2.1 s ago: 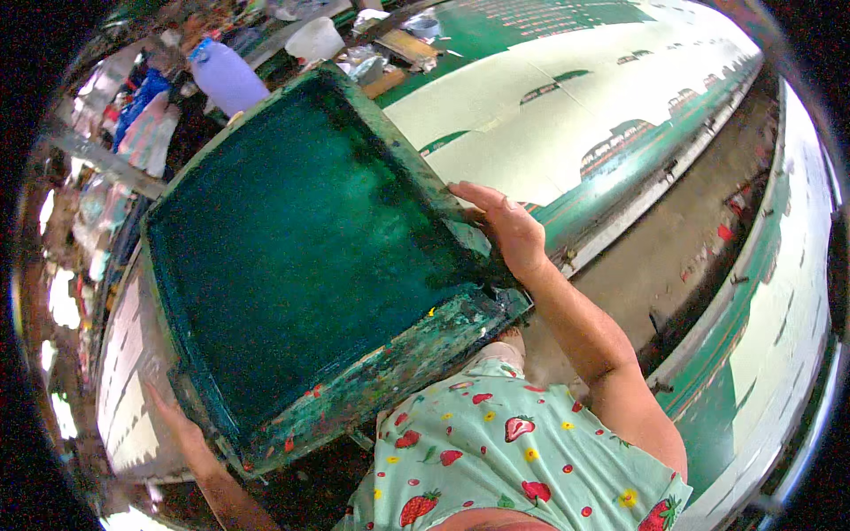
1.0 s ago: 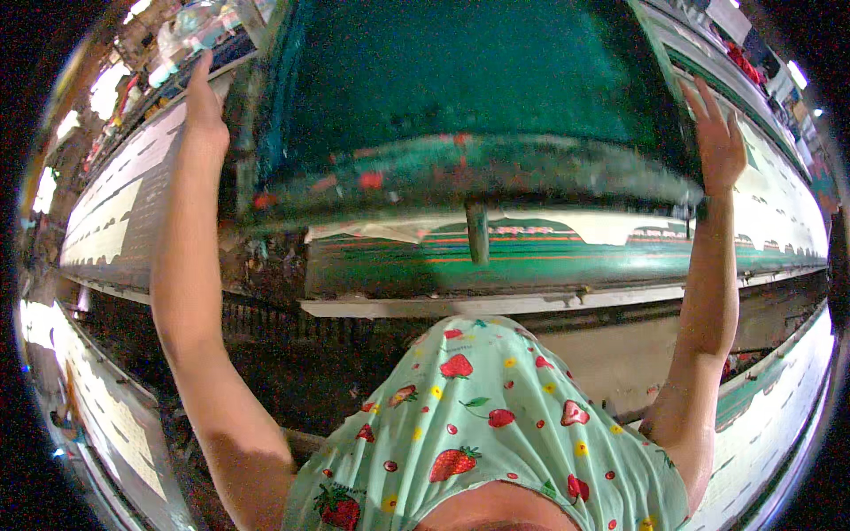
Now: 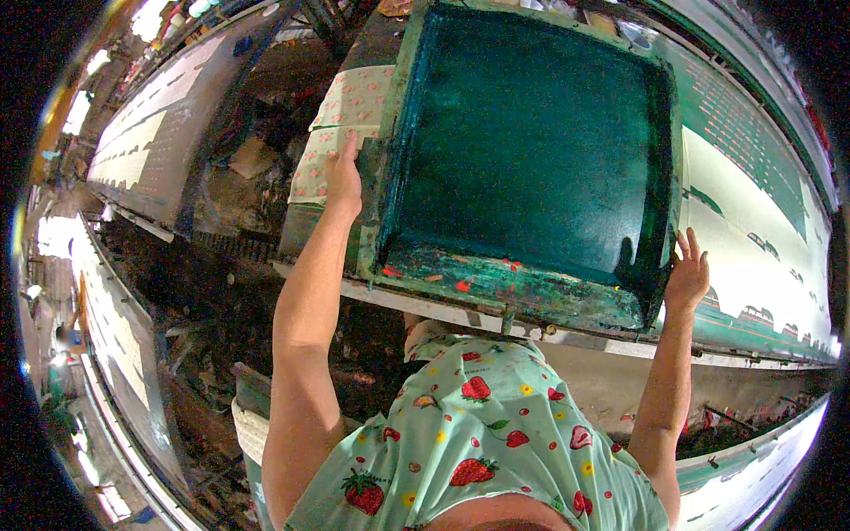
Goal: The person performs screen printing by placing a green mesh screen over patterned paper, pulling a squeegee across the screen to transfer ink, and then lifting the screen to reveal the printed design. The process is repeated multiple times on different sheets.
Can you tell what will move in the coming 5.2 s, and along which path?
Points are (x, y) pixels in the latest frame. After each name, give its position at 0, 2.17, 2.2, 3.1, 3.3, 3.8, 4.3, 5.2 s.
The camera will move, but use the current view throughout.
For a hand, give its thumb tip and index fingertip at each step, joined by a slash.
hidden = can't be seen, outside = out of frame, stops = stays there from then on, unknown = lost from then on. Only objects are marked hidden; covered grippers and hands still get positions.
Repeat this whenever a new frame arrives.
green mesh printing screen: (531, 166) (558, 177) (558, 176) (545, 168) (543, 168) (537, 151) (586, 124) (551, 181)
left hand: (348, 134)/(358, 137) (400, 151)/(402, 159) (403, 152)/(403, 161) (406, 186)/(399, 189) (395, 184)/(401, 187) (370, 187)/(385, 177) (384, 214)/(399, 162) (380, 159)/(395, 158)
right hand: (707, 254)/(688, 228) (695, 259)/(687, 246) (693, 258)/(688, 247) (662, 261)/(679, 234) (666, 263)/(676, 229) (671, 264)/(682, 230) (692, 268)/(691, 232) (667, 276)/(681, 246)

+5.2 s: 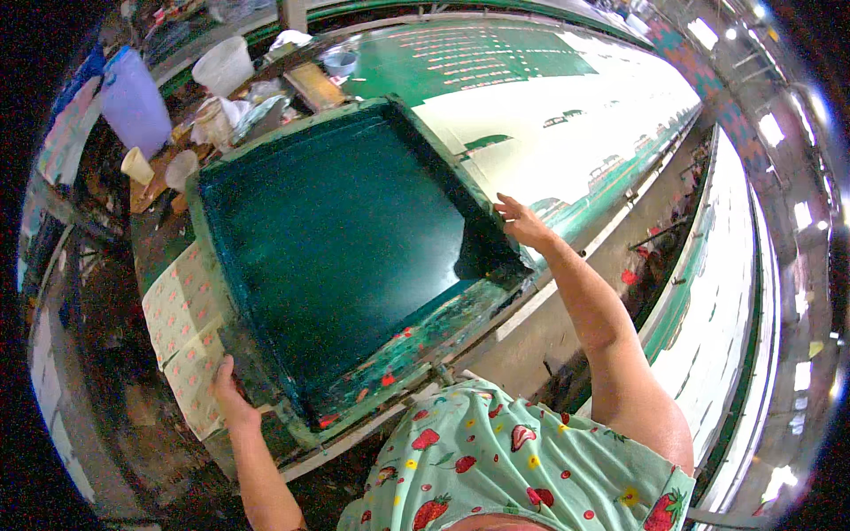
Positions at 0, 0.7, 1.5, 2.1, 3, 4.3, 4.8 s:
green mesh printing screen: (352, 259) (370, 234) (408, 183) (471, 174) (485, 173) (486, 177) (488, 181)
paint-stained squeegee: (418, 348) (418, 348) (418, 348) (418, 348) (566, 232) (558, 218) (481, 133)
left hand: (225, 359)/(234, 345) (178, 322)/(188, 325) (226, 267)/(239, 259) (362, 242)/(363, 242) (387, 226)/(379, 244) (414, 215)/(392, 227) (406, 228)/(383, 239)
right hand: (505, 229)/(496, 195) (486, 226)/(474, 205) (530, 166)/(523, 164) (579, 157)/(572, 156) (577, 252)/(568, 240) (554, 231)/(533, 219) (477, 143)/(459, 133)

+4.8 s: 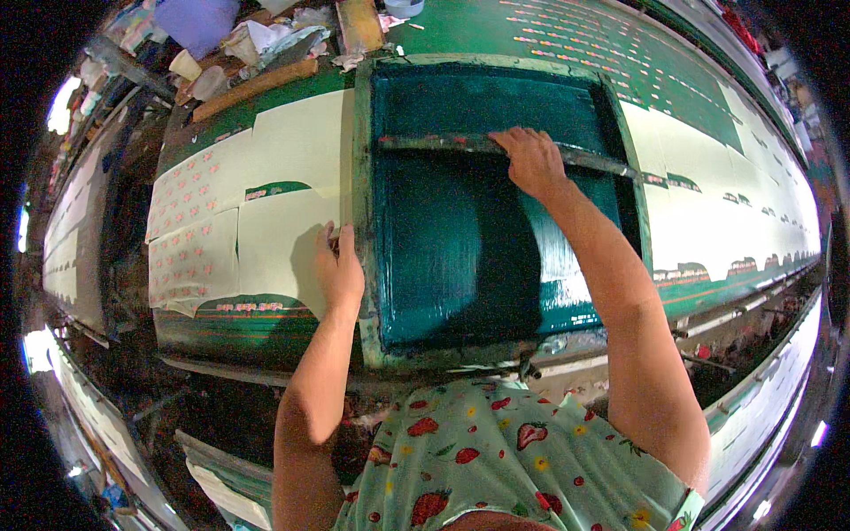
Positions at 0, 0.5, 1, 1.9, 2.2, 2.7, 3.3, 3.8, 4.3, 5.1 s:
green mesh printing screen: (502, 210) (502, 200) (500, 194) (498, 207) (497, 215) (499, 190) stops
paint-stained squeegee: (507, 146) (498, 93) (490, 75) (504, 162) (509, 263) (505, 332) (500, 337) stops
left hand: (347, 227)/(333, 224) (340, 228)/(325, 230) (339, 235)/(321, 233) (349, 232)/(336, 224) (355, 230)/(338, 215) (367, 299)/(357, 280) (308, 343)/(308, 336) (235, 331)/(231, 329) (168, 270)/(168, 266) (183, 239)/(185, 236)
right hand: (513, 155)/(493, 132) (504, 100)/(484, 84) (506, 84)/(485, 66) (516, 164)/(501, 153) (527, 264)/(510, 249) (514, 343)/(511, 313) (510, 325)/(506, 304) (314, 366)/(313, 365) (291, 346)/(295, 343) (264, 208)/(273, 206)

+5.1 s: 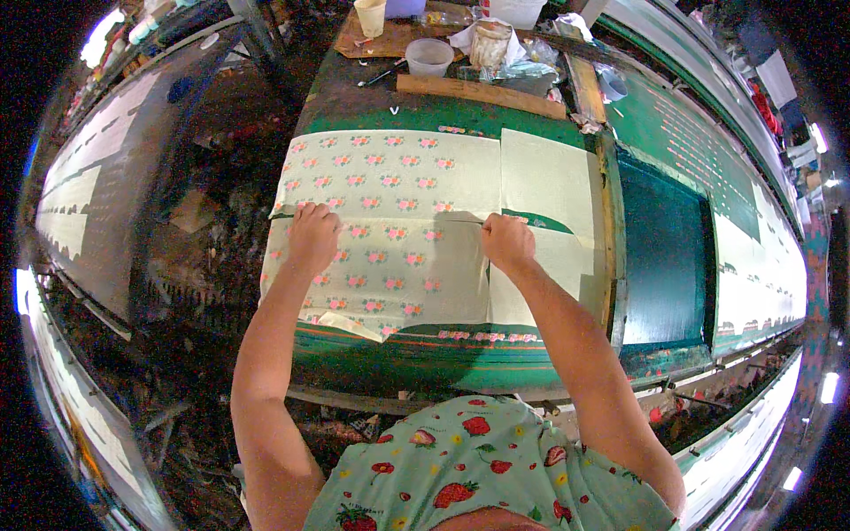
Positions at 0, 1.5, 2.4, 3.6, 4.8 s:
cream floral-print fabric piece: (379, 272) (400, 192) (286, 332) (341, 223) (381, 235)
cream floral-print fabric piece: (388, 173) (292, 172) (195, 311) hidden hidden
left hand: (334, 229)/(334, 226) (347, 146)/(352, 142) (170, 271)/(177, 271) (278, 233)/(288, 223) (517, 259)/(499, 265)
right hand: (484, 229)/(490, 229) (491, 159)/(498, 161) (407, 341)/(413, 339) (547, 385)/(544, 366) (641, 404)/(637, 401)

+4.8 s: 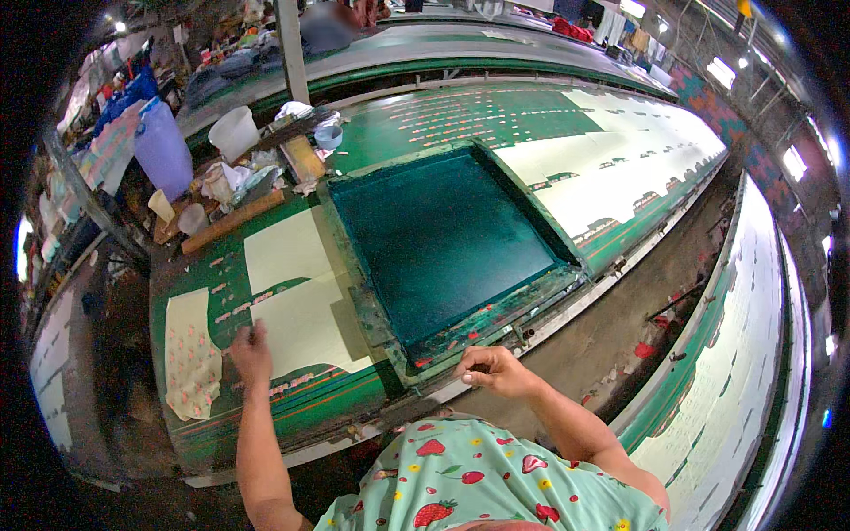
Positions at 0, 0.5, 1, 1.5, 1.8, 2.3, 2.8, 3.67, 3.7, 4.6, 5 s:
green mesh printing screen: (449, 250) (449, 250) (447, 248) (453, 242) (460, 245) (484, 227) (550, 185) (603, 184) stops
paint-stained squeegee: (498, 316) (498, 316) (498, 316) (498, 316) (498, 316) (498, 316) (498, 316) (498, 316) (498, 316) (647, 218) (642, 212)
left hand: (257, 323)/(257, 334) (341, 315)/(330, 298) (325, 296)/(320, 307) (306, 307)/(304, 322) (324, 290)/(314, 309) (316, 284)/(298, 305) (384, 221)/(364, 237) (568, 189)/(565, 197) (570, 188)/(567, 196) (575, 183)/(576, 202) (573, 184)/(565, 205)
right hand: (461, 379)/(456, 378) (465, 353)/(451, 349) (569, 250)/(567, 234) (575, 244)/(560, 235) (590, 237)/(569, 236) (619, 209)/(587, 201) (645, 181)/(618, 174) (667, 180)/(655, 180) (668, 180)/(656, 180) (657, 223)/(653, 214) (646, 215)/(638, 211)

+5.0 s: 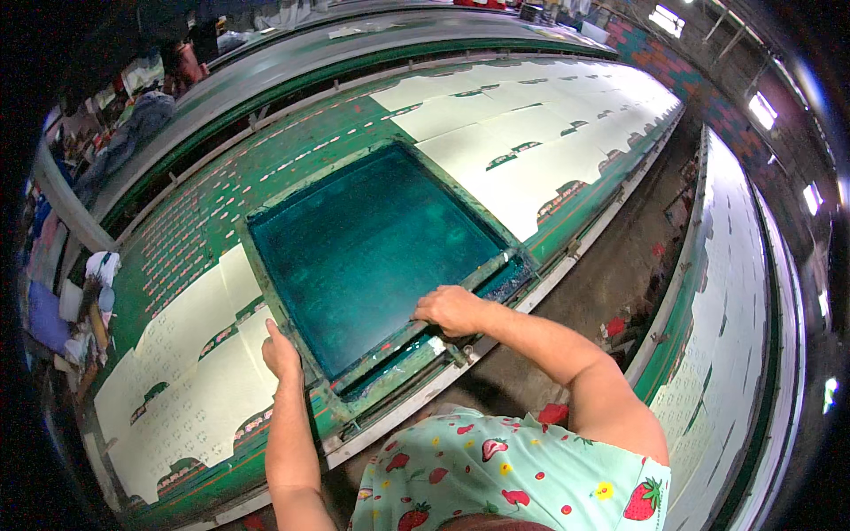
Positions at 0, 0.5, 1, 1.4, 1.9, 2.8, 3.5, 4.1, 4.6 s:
green mesh printing screen: (379, 265) (368, 274) (363, 270) (360, 265) (364, 260) (363, 262) (369, 269) stops
paint-stained squeegee: (428, 319) (424, 331) (390, 289) (338, 215) (329, 201) (323, 187) (385, 271) (427, 324) (447, 319)
left hand: (267, 318)/(284, 338) (268, 321)/(276, 325) (268, 326)/(273, 326) (266, 337)/(262, 340) (266, 339)/(259, 347) (266, 336)/(261, 345) (263, 324)/(274, 335) (268, 329)/(269, 328) (255, 340)/(256, 347)
right hand: (437, 322)/(419, 318) (452, 325)/(426, 320) (410, 286)/(385, 280) (350, 220)/(332, 213) (339, 203)/(322, 199) (331, 187)/(315, 188) (404, 264)/(383, 265) (438, 337)/(421, 318) (482, 310)/(471, 299)

